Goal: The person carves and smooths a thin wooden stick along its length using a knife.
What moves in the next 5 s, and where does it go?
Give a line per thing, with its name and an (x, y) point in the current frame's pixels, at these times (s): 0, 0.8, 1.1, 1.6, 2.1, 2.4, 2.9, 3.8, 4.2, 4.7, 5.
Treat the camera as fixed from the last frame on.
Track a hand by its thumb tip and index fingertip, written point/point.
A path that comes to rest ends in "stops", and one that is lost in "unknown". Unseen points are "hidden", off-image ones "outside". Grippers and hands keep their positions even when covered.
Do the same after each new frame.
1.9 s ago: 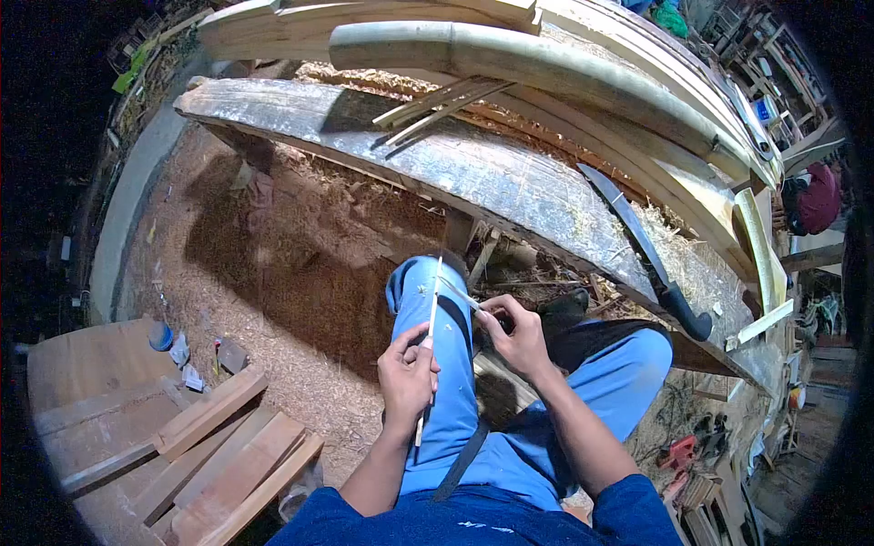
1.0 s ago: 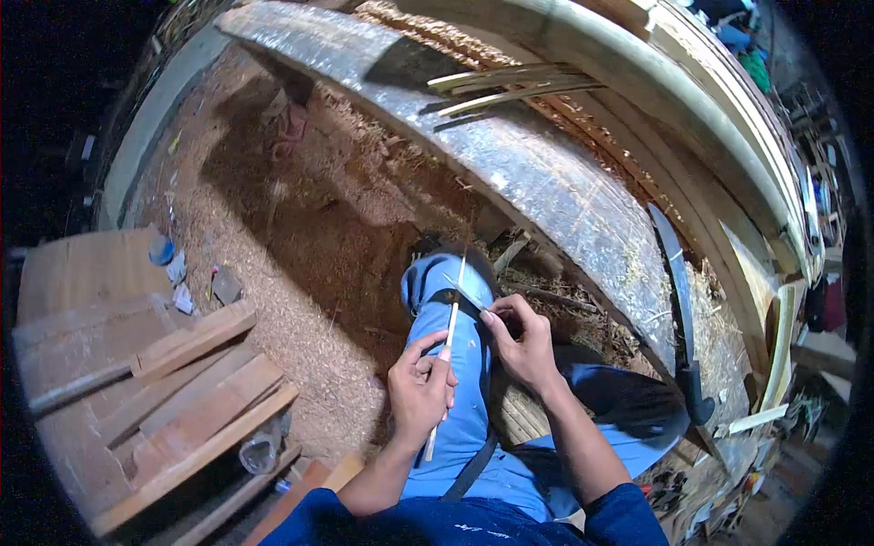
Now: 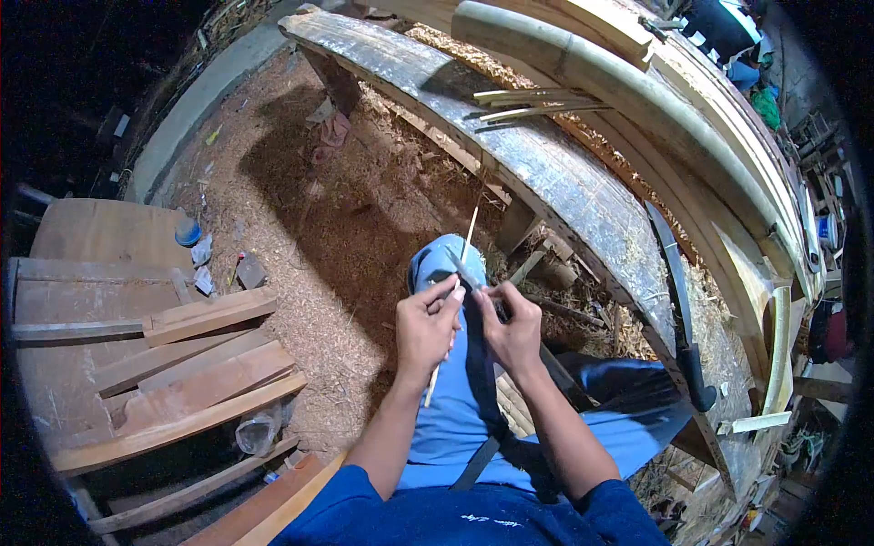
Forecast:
thin wooden stick: (453, 303) (432, 338) (429, 339) (427, 285) (422, 315) (419, 307) (409, 321) (409, 342) (414, 341) (414, 345) (414, 327)
small carving knife: (478, 288) (478, 245) (480, 234) (459, 271) (464, 231) (445, 260) (438, 258) (457, 250) (453, 269) (462, 244) (478, 256)
left hand: (461, 293)/(458, 279) (431, 349)/(433, 334) (423, 361)/(426, 346) (429, 280)/(431, 266) (419, 323)/(422, 305) (415, 318)/(418, 301) (407, 333)/(411, 316) (402, 355)/(409, 337) (411, 354)/(416, 337) (408, 361)/(413, 344) (410, 352)/(412, 334)
right hand: (479, 294)/(489, 295) (478, 248)/(490, 251) (479, 238)/(489, 241) (457, 274)/(470, 278) (460, 231)/(474, 236) (444, 264)/(460, 267) (433, 263)/(450, 266) (455, 255)/(470, 257) (452, 275)/(466, 277) (458, 243)/(473, 250) (480, 253)/(488, 256)

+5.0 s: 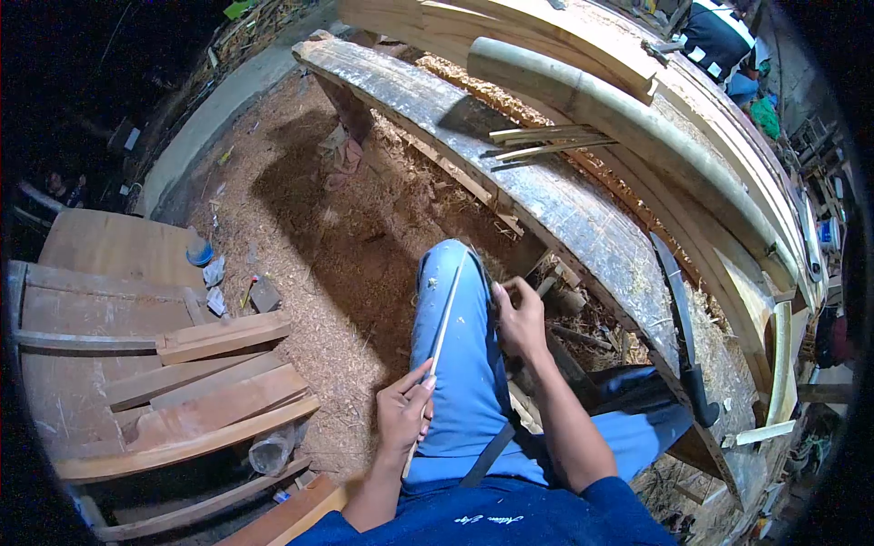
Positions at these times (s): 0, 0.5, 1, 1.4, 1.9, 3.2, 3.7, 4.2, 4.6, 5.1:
thin wooden stick: (436, 358) (535, 324) (560, 341) (564, 353) (560, 354) (469, 337) (451, 343) (441, 369) (448, 343) (442, 362)
small carving knife: (494, 289) (612, 302) (630, 306) (640, 315) (648, 322) (548, 298) (477, 311) (484, 291) (477, 307) (481, 297)
left hand: (433, 381)/(433, 363) (508, 382)/(505, 358) (511, 403)/(511, 374) (511, 402)/(513, 378) (506, 392)/(506, 379) (456, 369)/(462, 359) (448, 356)/(449, 338) (441, 384)/(442, 368) (450, 366)/(446, 348) (443, 388)/(439, 371)
right hand: (497, 287)/(503, 289) (595, 290)/(579, 294) (609, 290)/(599, 289) (620, 298)/(612, 291) (634, 301)/(622, 302) (556, 299)/(550, 282) (479, 320)/(486, 317) (484, 294)/(489, 292) (479, 312)/(486, 311) (478, 303)/(485, 304)

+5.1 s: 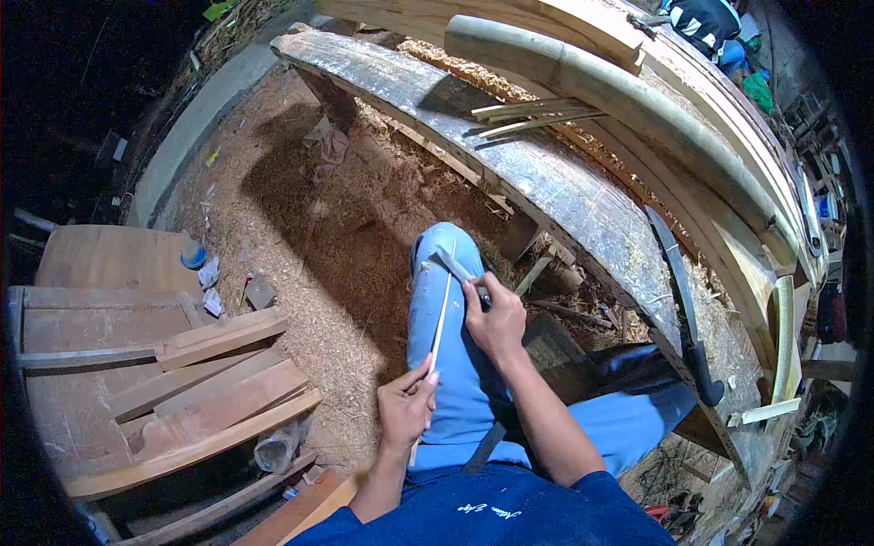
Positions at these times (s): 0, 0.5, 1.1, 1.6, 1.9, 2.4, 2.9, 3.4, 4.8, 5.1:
small carving knife: (471, 280) (467, 289) (473, 275) (469, 301) (478, 266) (473, 304) (481, 271) (475, 281) (468, 314) (477, 283)
left hand: (437, 376)/(433, 358) (432, 356)/(433, 340) (425, 384)/(428, 372) (431, 368)/(433, 356) (424, 385)/(428, 373) (429, 375)/(433, 364) stops
right hand: (468, 286)/(476, 287) (468, 294)/(475, 293) (472, 276)/(481, 278) (471, 308)/(479, 308) (479, 269)/(489, 271) (475, 312)/(482, 311) (482, 275)/(491, 278) (477, 286)/(485, 286) (471, 323)/(478, 321) (479, 287)/(486, 285)

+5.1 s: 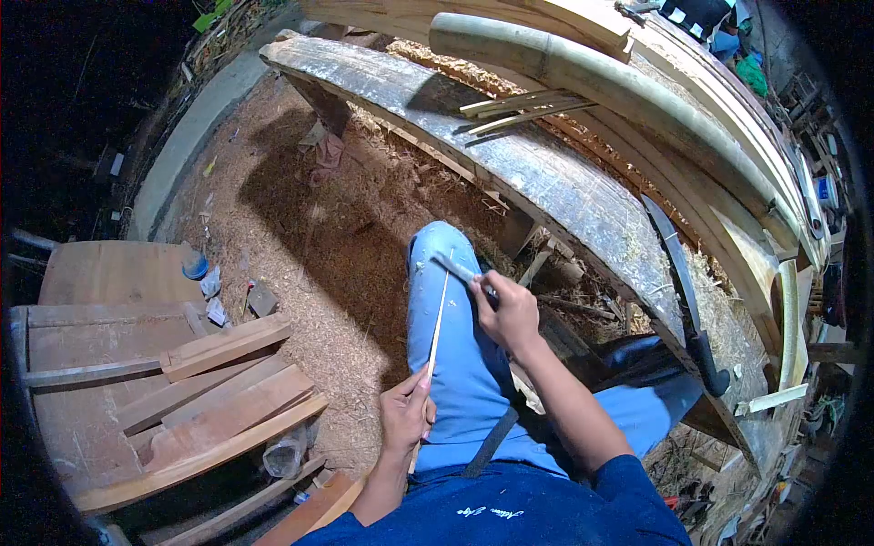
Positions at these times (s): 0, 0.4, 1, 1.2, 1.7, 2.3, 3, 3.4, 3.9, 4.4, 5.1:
thin wooden stick: (432, 360) (434, 357) (431, 358) (432, 357) (432, 360) (432, 360) (444, 341) (507, 300) (620, 288) (646, 308) (667, 317)
small carving knife: (474, 281) (468, 309) (472, 309) (471, 309) (477, 274) (472, 294) (525, 276) (610, 256) (698, 273) (712, 301) (734, 308)
left hand: (428, 379)/(434, 366) (429, 378)/(433, 364) (430, 378)/(429, 359) (430, 379)/(432, 363) (429, 380)/(433, 364) (428, 378)/(434, 364) (435, 365)/(445, 351) (479, 352)/(482, 333) (558, 341)/(566, 313) (579, 347)/(590, 324) (610, 343)/(604, 344)
right hand: (475, 285)/(483, 283) (473, 315)/(480, 310) (472, 316)/(479, 313) (471, 318)/(478, 314) (476, 280)/(486, 281) (474, 302)/(481, 298) (506, 273)/(506, 282) (595, 244)/(571, 246) (692, 253)/(671, 252) (703, 279)/(691, 281) (724, 285)/(718, 288)

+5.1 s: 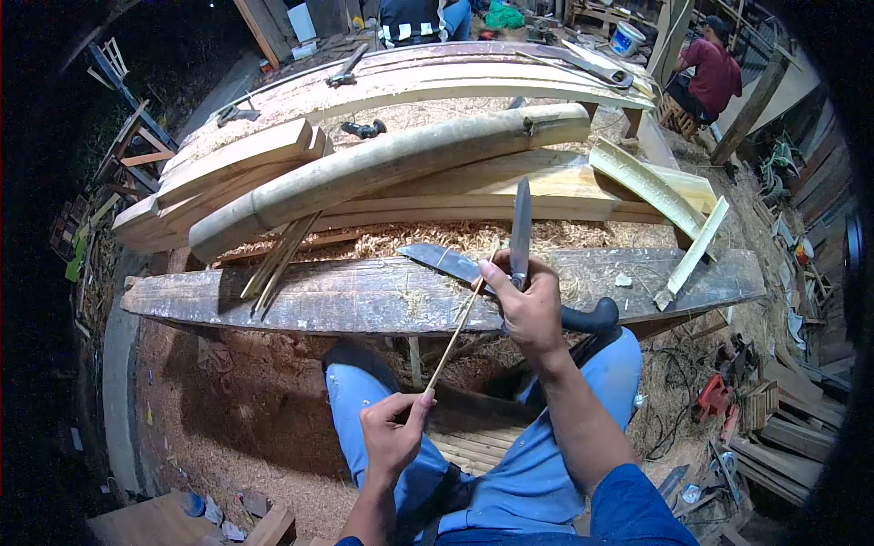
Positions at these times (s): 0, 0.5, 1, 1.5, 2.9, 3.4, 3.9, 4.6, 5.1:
thin wooden stick: (455, 339) (481, 329) (490, 321) (451, 336) (371, 456) (365, 449) (364, 448) (360, 456) (381, 479)
small carving knife: (519, 269) (561, 260) (571, 255) (511, 271) (382, 446) (371, 439) (374, 440) (369, 440) (370, 414)
left hand: (427, 394)/(428, 396) (439, 390)/(439, 392) (449, 379)/(445, 378) (422, 401)/(423, 393) (376, 460)/(370, 454) (367, 451)/(365, 449) (368, 454)/(370, 446) (363, 461)/(361, 452) (389, 499)/(386, 488)
right hand: (485, 265)/(487, 271) (528, 250)/(526, 245) (547, 238)/(542, 226) (486, 270)/(479, 257) (386, 451)/(392, 443) (376, 443)/(382, 432) (379, 444)/(384, 437) (372, 446)/(378, 438) (372, 420)/(379, 414)

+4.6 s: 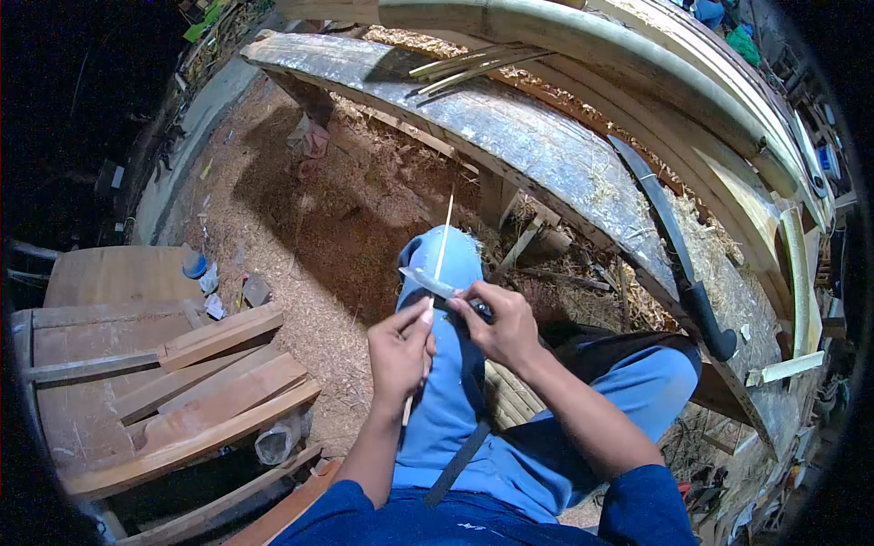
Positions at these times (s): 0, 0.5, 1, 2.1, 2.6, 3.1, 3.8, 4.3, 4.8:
thin wooden stick: (430, 306) (432, 344) (441, 300) (427, 348) (422, 358) (426, 335) (439, 315) (411, 368) (434, 327)
small carving knife: (456, 295) (475, 269) (474, 282) (478, 275) (474, 282) (464, 287) (468, 289) (476, 268) (476, 282)
left hand: (432, 313)/(433, 303) (425, 372)/(428, 357) (439, 312)/(443, 296) (413, 386)/(418, 371) (423, 368)/(426, 348) (424, 343)/(427, 324) (446, 302)/(449, 284) (399, 395)/(407, 376) (436, 331)/(437, 312)
right hand: (456, 303)/(466, 299) (474, 277)/(484, 275) (475, 290)/(485, 286) (479, 283)/(488, 280) (474, 289)/(483, 285) (468, 295)/(478, 294) (469, 298)/(479, 296) (476, 274)/(487, 272) (477, 296)/(482, 281)

